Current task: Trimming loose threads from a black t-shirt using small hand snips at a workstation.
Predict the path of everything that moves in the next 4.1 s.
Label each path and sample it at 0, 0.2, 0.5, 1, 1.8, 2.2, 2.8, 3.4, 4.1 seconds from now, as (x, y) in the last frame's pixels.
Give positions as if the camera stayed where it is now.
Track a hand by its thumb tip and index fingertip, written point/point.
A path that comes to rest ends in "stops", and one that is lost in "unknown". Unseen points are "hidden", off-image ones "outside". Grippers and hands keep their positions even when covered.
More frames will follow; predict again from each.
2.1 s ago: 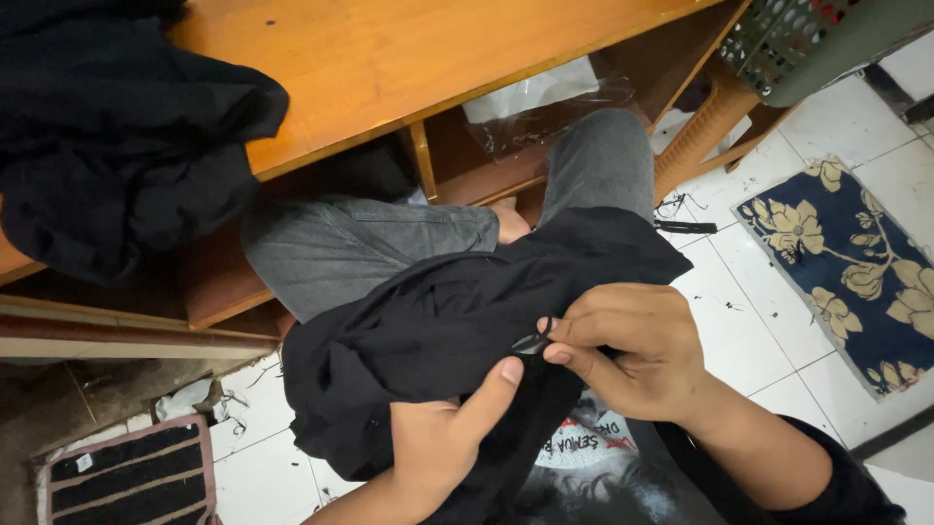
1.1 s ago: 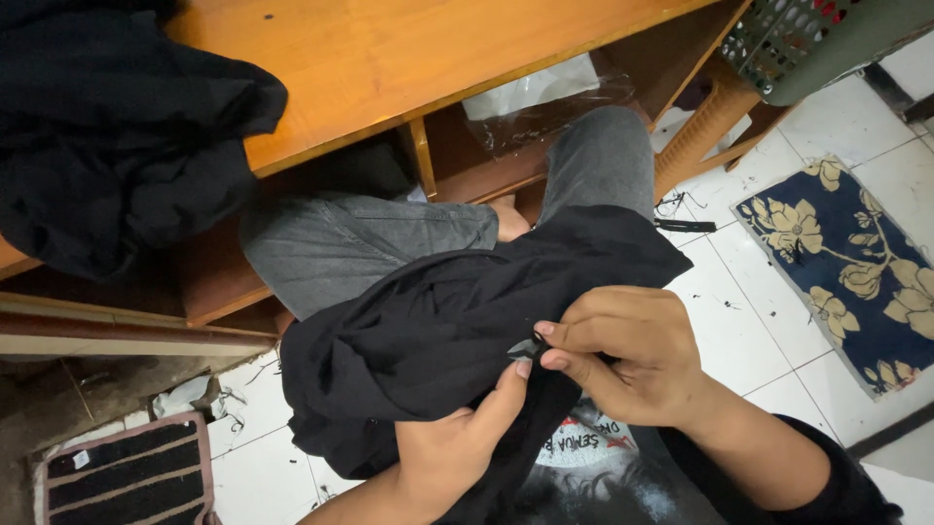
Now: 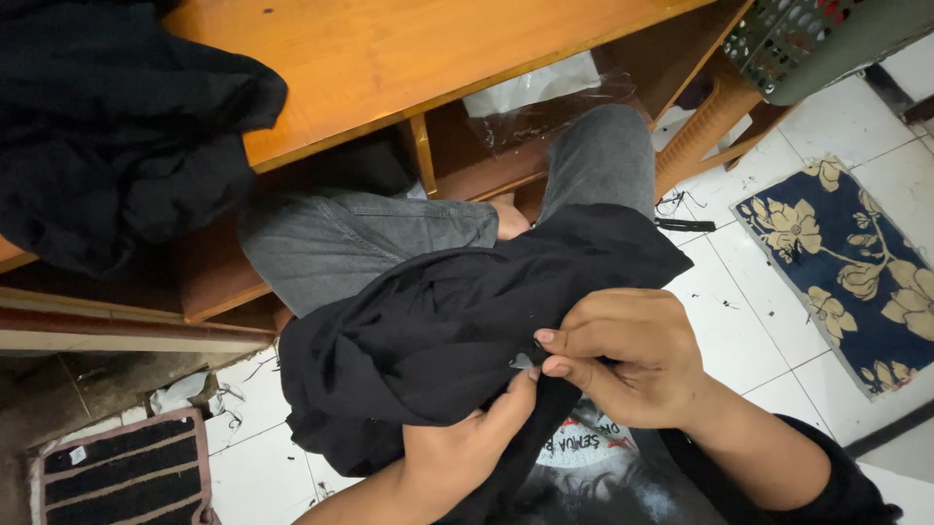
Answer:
small metal thread snips: (531, 359) (525, 364) (524, 364) (520, 368) (520, 369) (516, 371) (516, 374) (523, 372) (667, 298)
left hand: (539, 377)/(532, 368) (529, 366)/(530, 370) (521, 366)/(527, 365) (526, 366)/(529, 365) (542, 373)/(533, 357) (543, 376)/(533, 356) (547, 381)/(534, 355) (534, 376)/(535, 353) (541, 369)/(536, 341)
right hand: (544, 363)/(548, 355) (535, 364)/(546, 359) (534, 366)/(546, 362) (533, 370)/(543, 366) (531, 369)/(545, 371) (528, 368)/(531, 365) (528, 371)/(534, 366) (537, 370)/(537, 361) (591, 313)/(589, 259)

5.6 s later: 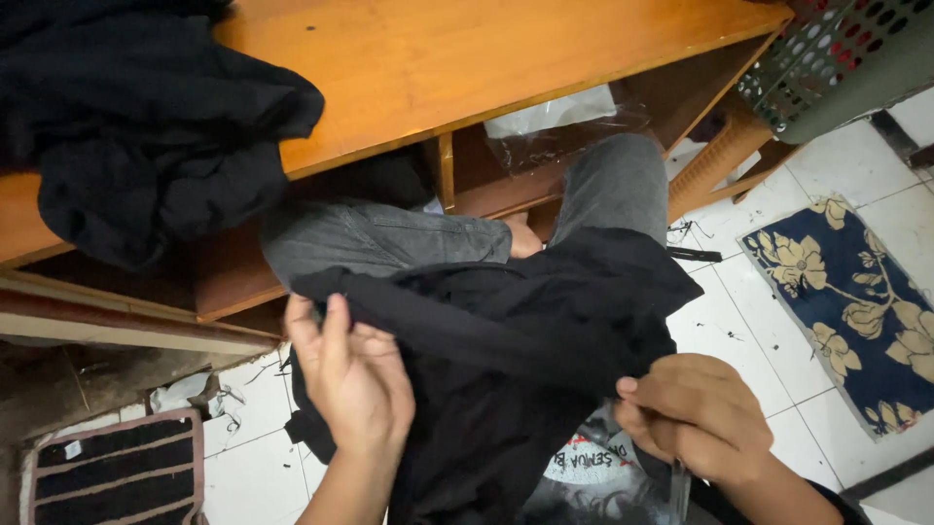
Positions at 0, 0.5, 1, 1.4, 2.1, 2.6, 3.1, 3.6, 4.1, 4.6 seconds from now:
black t-shirt: (489, 357) (493, 351) (483, 355) (477, 352) (457, 359) (478, 353) (470, 343) (469, 349) (457, 349) (443, 359)
small metal thread snips: (679, 489) (716, 432) (669, 432) (633, 427) (712, 388) (645, 410) (568, 442) (857, 294) (652, 385) (598, 264)
left hand: (340, 305)/(314, 297) (426, 328)/(360, 274) (402, 343)/(360, 303) (325, 365)/(351, 339) (330, 388)/(413, 318) (372, 379)/(448, 318) (376, 358)/(454, 312) (276, 343)/(317, 282) (270, 320)/(276, 291) (234, 351)/(245, 320)
right hand: (614, 393)/(666, 427) (669, 361)/(708, 389) (616, 390)/(657, 410) (590, 394)/(631, 406) (623, 386)/(693, 386) (584, 349)/(621, 387) (517, 359)/(576, 387) (799, 248)/(843, 276) (595, 388)/(642, 376) (558, 263)/(606, 275)

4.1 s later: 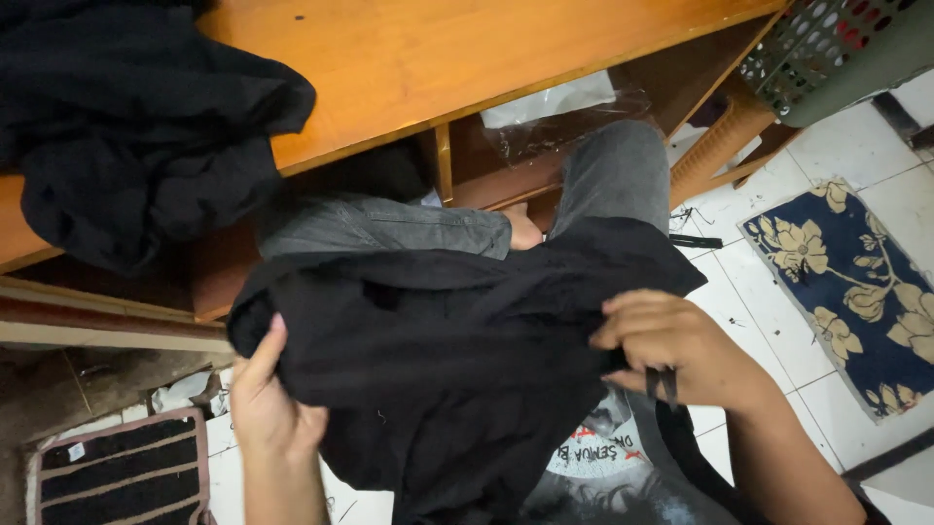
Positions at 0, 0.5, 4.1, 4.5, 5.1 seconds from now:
black t-shirt: (460, 350) (446, 360) (450, 240) (442, 286) (427, 288)
small metal thread snips: (661, 384) (603, 259) outside (883, 208) (817, 206)
left hand: (268, 325)/(273, 295) (232, 358)/(242, 326) unknown
right hand: (602, 388)/(650, 374) (561, 259)/(610, 270) (885, 183)/(884, 162) (841, 238)/(873, 218) (768, 206)/(801, 229)

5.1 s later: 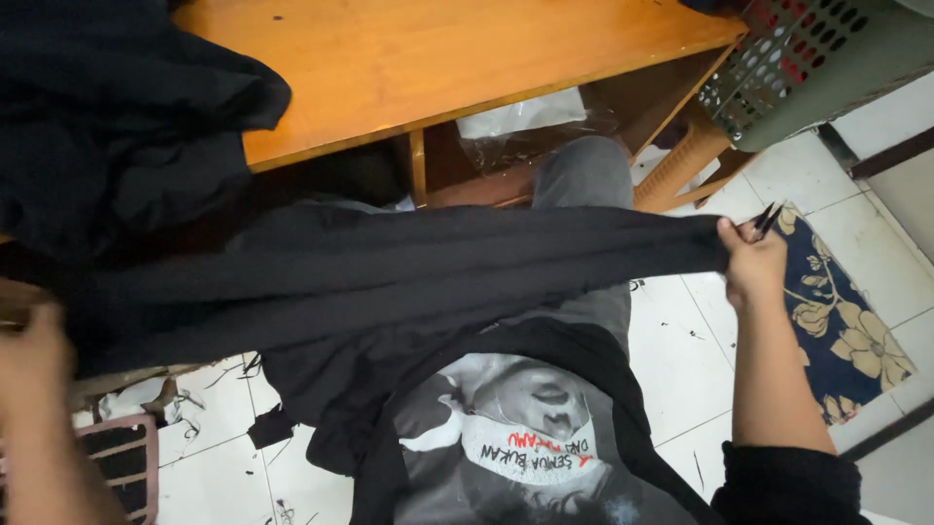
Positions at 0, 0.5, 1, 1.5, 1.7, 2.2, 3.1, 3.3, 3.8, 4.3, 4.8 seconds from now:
black t-shirt: (394, 292) (420, 280) (426, 283) (430, 279) (428, 277) (428, 268) (430, 278) (439, 276) (449, 271) stops
small metal thread snips: (765, 223) (834, 229) (860, 208) (617, 261) (525, 301) (576, 409) (590, 385) (580, 348) (558, 314) (518, 332) (516, 334)
left hand: (49, 302)/(25, 312) (412, 343)/(404, 318) (392, 308)/(381, 298) (396, 294)/(404, 294) (394, 308)/(406, 309) (494, 375)/(483, 317) (503, 344)/(503, 332) (494, 343)/(493, 331) (491, 344)/(500, 332) stops
right hand: (721, 222)/(750, 245) (783, 221)/(798, 238) (808, 199)/(816, 197) (567, 241)/(603, 267) (490, 273)/(521, 286) (530, 355)/(570, 370) (521, 360)/(574, 374) (602, 354)/(572, 340) (588, 321)/(558, 307) (540, 333)/(535, 323) (539, 335)/(537, 327)

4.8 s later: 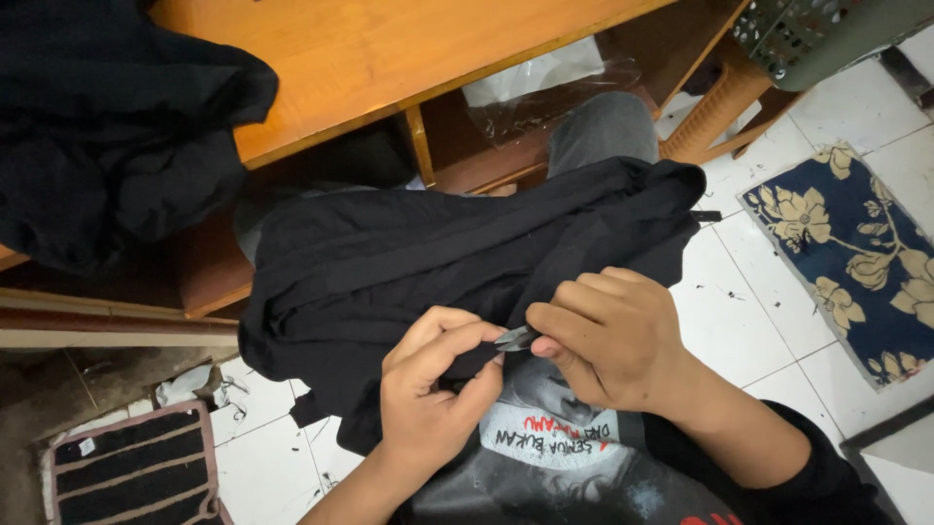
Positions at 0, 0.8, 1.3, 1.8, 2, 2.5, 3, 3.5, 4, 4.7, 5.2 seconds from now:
black t-shirt: (445, 270) (444, 268) (446, 280) (447, 279) (445, 279) (446, 279) (444, 297) (434, 296) (482, 272) (460, 296) (446, 305)
small metal thread snips: (518, 338) (555, 316) (588, 346) (593, 317) (598, 305) (581, 309) (696, 242) (715, 225) (664, 265) (691, 286) (678, 267)
left hand: (494, 350)/(505, 333) (499, 347)/(503, 332) (490, 337)/(495, 360) (488, 333)/(442, 377) (506, 354)/(501, 374) (487, 351)/(469, 387) (207, 329)/(230, 321) (208, 319)/(228, 334) (486, 337)/(471, 256) (344, 337)/(358, 352) (325, 359)/(343, 375)
right hand: (541, 342)/(543, 327) (585, 320)/(554, 310) (530, 328)/(568, 344) (530, 315)/(590, 327) (539, 302)/(590, 316) (516, 353)/(581, 319) (630, 275)/(704, 252) (645, 263)/(711, 252) (600, 300)/(674, 286) (638, 344)/(697, 295) (624, 313)/(686, 278)

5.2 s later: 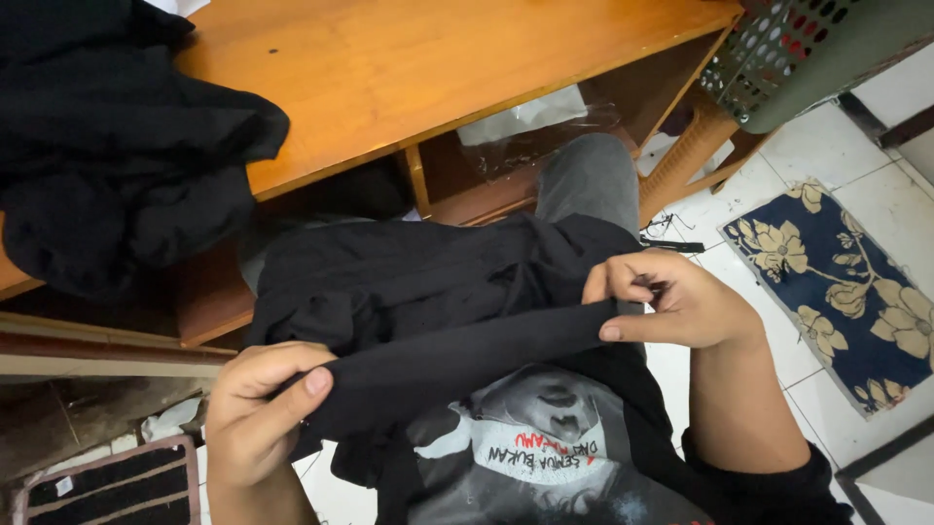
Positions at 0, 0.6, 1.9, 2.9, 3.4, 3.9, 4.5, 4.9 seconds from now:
black t-shirt: (438, 321) (426, 286) (390, 342) (395, 353) (440, 286) (451, 273) (414, 315) (528, 259)
small metal thread snips: (647, 286) (559, 413) (625, 450) (586, 514) hidden hidden (617, 289) (861, 155)
left hand: (327, 370)/(342, 386) (478, 469)/(484, 355) (430, 495)/(455, 463) (416, 254)/(459, 245) (218, 271)/(233, 237) (245, 403)/(186, 292) (313, 291)/(333, 298) (326, 265)/(300, 202)
right hand: (600, 328)/(654, 296) (498, 421)/(519, 399) (551, 440)/(600, 433) (542, 513)/(573, 497) (678, 243)/(748, 245) unknown

